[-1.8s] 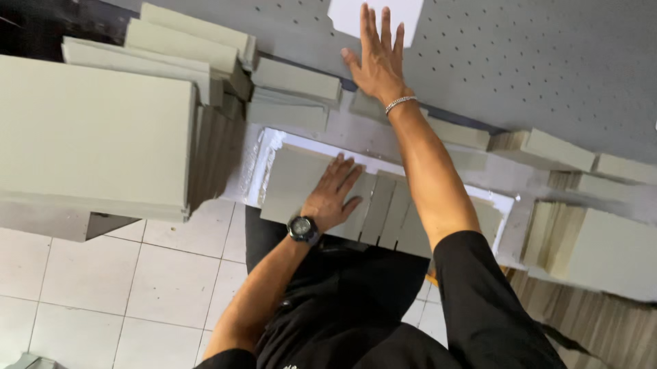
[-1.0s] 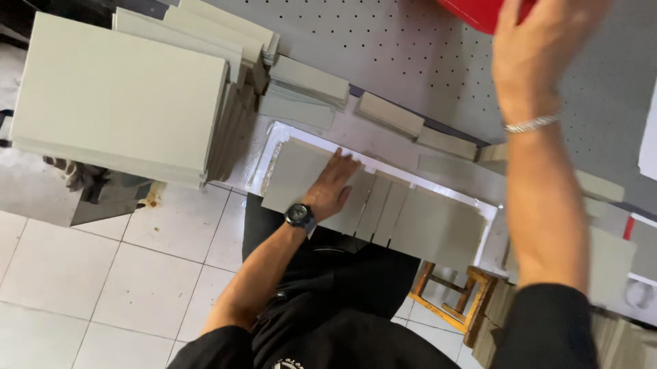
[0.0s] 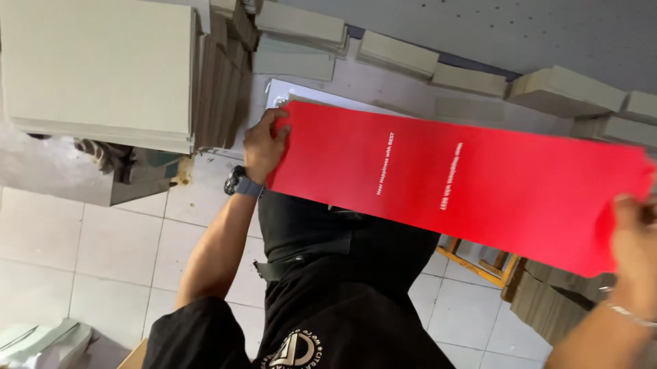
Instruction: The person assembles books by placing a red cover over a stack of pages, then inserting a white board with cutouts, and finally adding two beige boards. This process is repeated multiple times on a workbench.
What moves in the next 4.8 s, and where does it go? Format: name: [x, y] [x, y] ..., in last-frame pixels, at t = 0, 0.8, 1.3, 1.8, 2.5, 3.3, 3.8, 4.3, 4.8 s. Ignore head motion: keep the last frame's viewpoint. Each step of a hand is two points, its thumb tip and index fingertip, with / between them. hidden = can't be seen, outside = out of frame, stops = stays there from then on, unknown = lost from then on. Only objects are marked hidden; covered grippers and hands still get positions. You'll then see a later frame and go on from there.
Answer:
red cover sheet with white back: [452, 179] [418, 169] [409, 164] [413, 161] [420, 160] [420, 167] [413, 162] [409, 166] [406, 163]
left hand: [286, 128]/[285, 116] [284, 122]/[288, 104] [282, 119]/[285, 104] [284, 122]/[286, 106] [315, 126]/[294, 104] [300, 122]/[291, 102] [298, 126]/[301, 109] [308, 138]/[293, 107] [294, 172]/[302, 152]
right hand: [625, 196]/[630, 215] [549, 204]/[554, 184] [517, 187]/[524, 170] [519, 185]/[523, 167] [465, 151]/[497, 139] [491, 169]/[525, 154] [370, 147]/[396, 122] [405, 176]/[445, 145] [497, 226]/[499, 206]

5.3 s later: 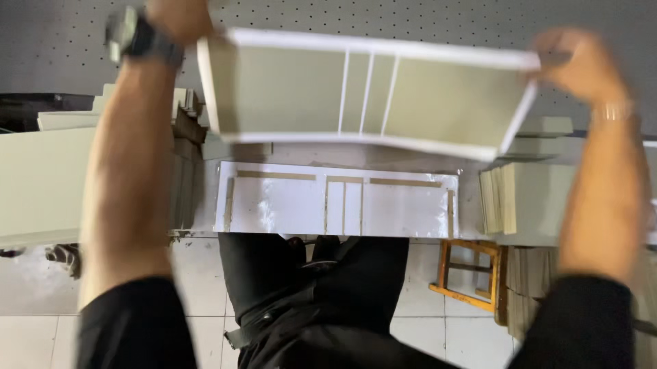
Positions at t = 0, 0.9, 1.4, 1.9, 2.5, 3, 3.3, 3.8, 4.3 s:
red cover sheet with white back: [370, 92] [401, 116] stops
large beige board: [277, 89] [542, 106] stops
large beige board: [457, 103] [439, 63] [439, 63] hidden hidden hidden hidden hidden hidden
narrow beige strip: hidden [327, 131] [329, 157] [330, 222] [335, 217] stops
narrow beige strip: hidden [376, 136] [394, 163] [352, 231] [351, 231] [352, 231] [354, 229] [352, 217] [357, 215]
left hand: [232, 41]/[199, 16] [312, 130]/[314, 122] [318, 163]/[321, 162] [338, 250]/[326, 217] [334, 254]/[331, 211] [331, 255]/[332, 210] [350, 277]/[355, 234] [350, 261]/[344, 207] [328, 254]/[335, 216]
right hand: [525, 79]/[533, 47] [386, 167]/[385, 153] [391, 170]/[393, 167] [359, 224]/[363, 221] [353, 218]/[351, 201] [347, 224]/[351, 202] [350, 218]/[350, 198] [348, 203]/[349, 184] [413, 211]/[429, 193]

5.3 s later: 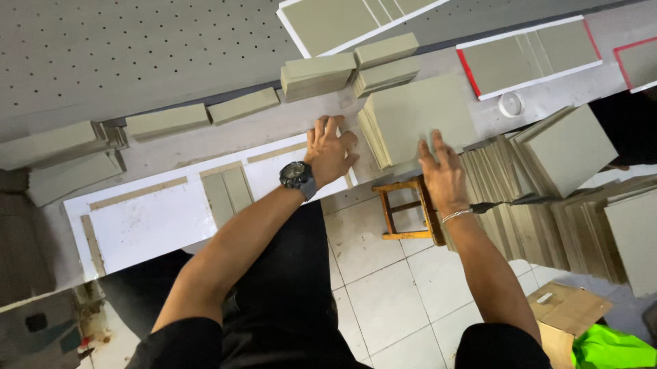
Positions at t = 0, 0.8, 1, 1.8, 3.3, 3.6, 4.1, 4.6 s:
large beige board: [423, 118] [436, 249] [406, 236] [306, 184] [271, 183] [289, 183] [276, 186] [276, 186]
large beige board: hidden [422, 122] [417, 113] [147, 234] [162, 224] [150, 229] [142, 230] [142, 230]
left hand: [354, 159]/[351, 143] [415, 155]/[414, 138] [424, 107]/[420, 89] [188, 263]/[170, 255] [183, 246]/[200, 255] [179, 223]/[172, 213] [179, 199]/[151, 180] [162, 199]/[140, 183]
right hand: [421, 159]/[420, 145] [433, 281]/[449, 274] [400, 276]/[413, 268] [320, 207]/[329, 210] [238, 189]/[236, 168] [263, 183]/[271, 160] [264, 180]/[273, 148] [105, 98]/[85, 60]

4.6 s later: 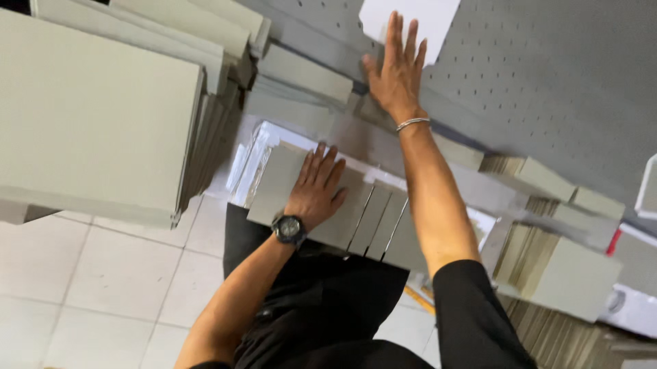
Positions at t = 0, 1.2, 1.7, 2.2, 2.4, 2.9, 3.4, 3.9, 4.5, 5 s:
red cover sheet with white back: [411, 23] hidden [452, 262] [393, 245] [390, 243] [398, 241] [427, 248] [406, 239] [423, 255] [414, 252]
left hand: [347, 186]/[344, 160] [399, 148]/[351, 120] [292, 183]/[294, 168] [269, 170]/[277, 148] [266, 171]/[276, 147] [265, 170]/[270, 149] [272, 172]/[275, 150] [268, 165]/[272, 146] [292, 171]/[279, 147] [292, 170]/[280, 149]

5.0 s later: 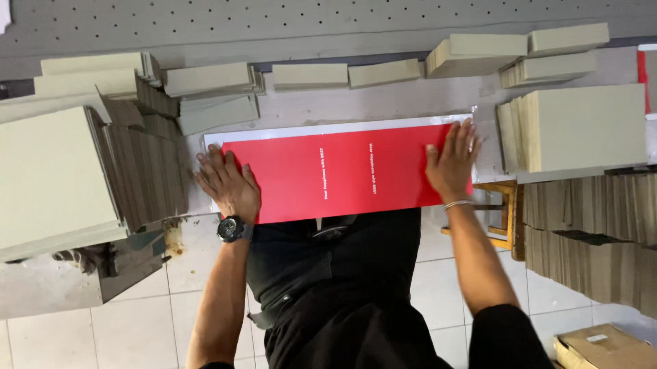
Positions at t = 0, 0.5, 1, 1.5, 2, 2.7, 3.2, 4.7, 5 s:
red cover sheet with white back: [346, 172] [347, 171] [347, 168] [357, 146] outside outside stops
narrow beige strip: hidden hidden hidden hidden hidden [320, 68] [335, 163] [339, 163] [349, 166]
narrow beige strip: hidden hidden hidden hidden hidden [375, 71] [376, 134] [360, 164] [364, 165]
left hand: [247, 164]/[228, 152] [247, 163]/[230, 150] [289, 220]/[287, 189] [234, 158]/[235, 157] outside [310, 84]/[307, 59] [334, 168]/[332, 177] [346, 206]/[342, 159] [414, 165]/[411, 131]
right hand: [428, 145]/[454, 122] [314, 169]/[332, 137] [403, 213]/[424, 170] [487, 142]/[494, 138] outside [384, 83]/[377, 58] [379, 134]/[382, 131] [355, 164]/[361, 138] [467, 160]/[506, 136]

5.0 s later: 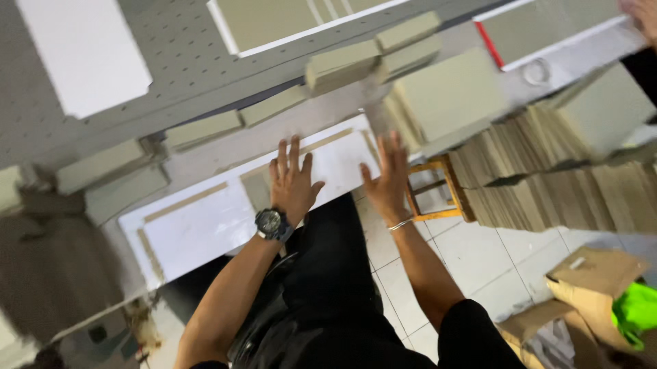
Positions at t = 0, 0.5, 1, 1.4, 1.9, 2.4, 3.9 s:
large beige board: [454, 97] [457, 98] [552, 143] [579, 202] [372, 175] [339, 172] [324, 174]
large beige board: hidden hidden [467, 106] [476, 100] [246, 140] [208, 233] [214, 232]
left hand: [323, 184]/[308, 156] [404, 129]/[412, 111] [462, 153]/[454, 117] [468, 141]/[468, 116] [242, 186]/[234, 175] [242, 253]/[225, 248] [253, 245]/[245, 244]
right hand: [360, 165]/[380, 136] [446, 146]/[463, 116] [546, 178]/[547, 174] [534, 220]/[557, 227] [381, 203]/[390, 193] [349, 196]/[358, 193] [294, 175]/[291, 152]

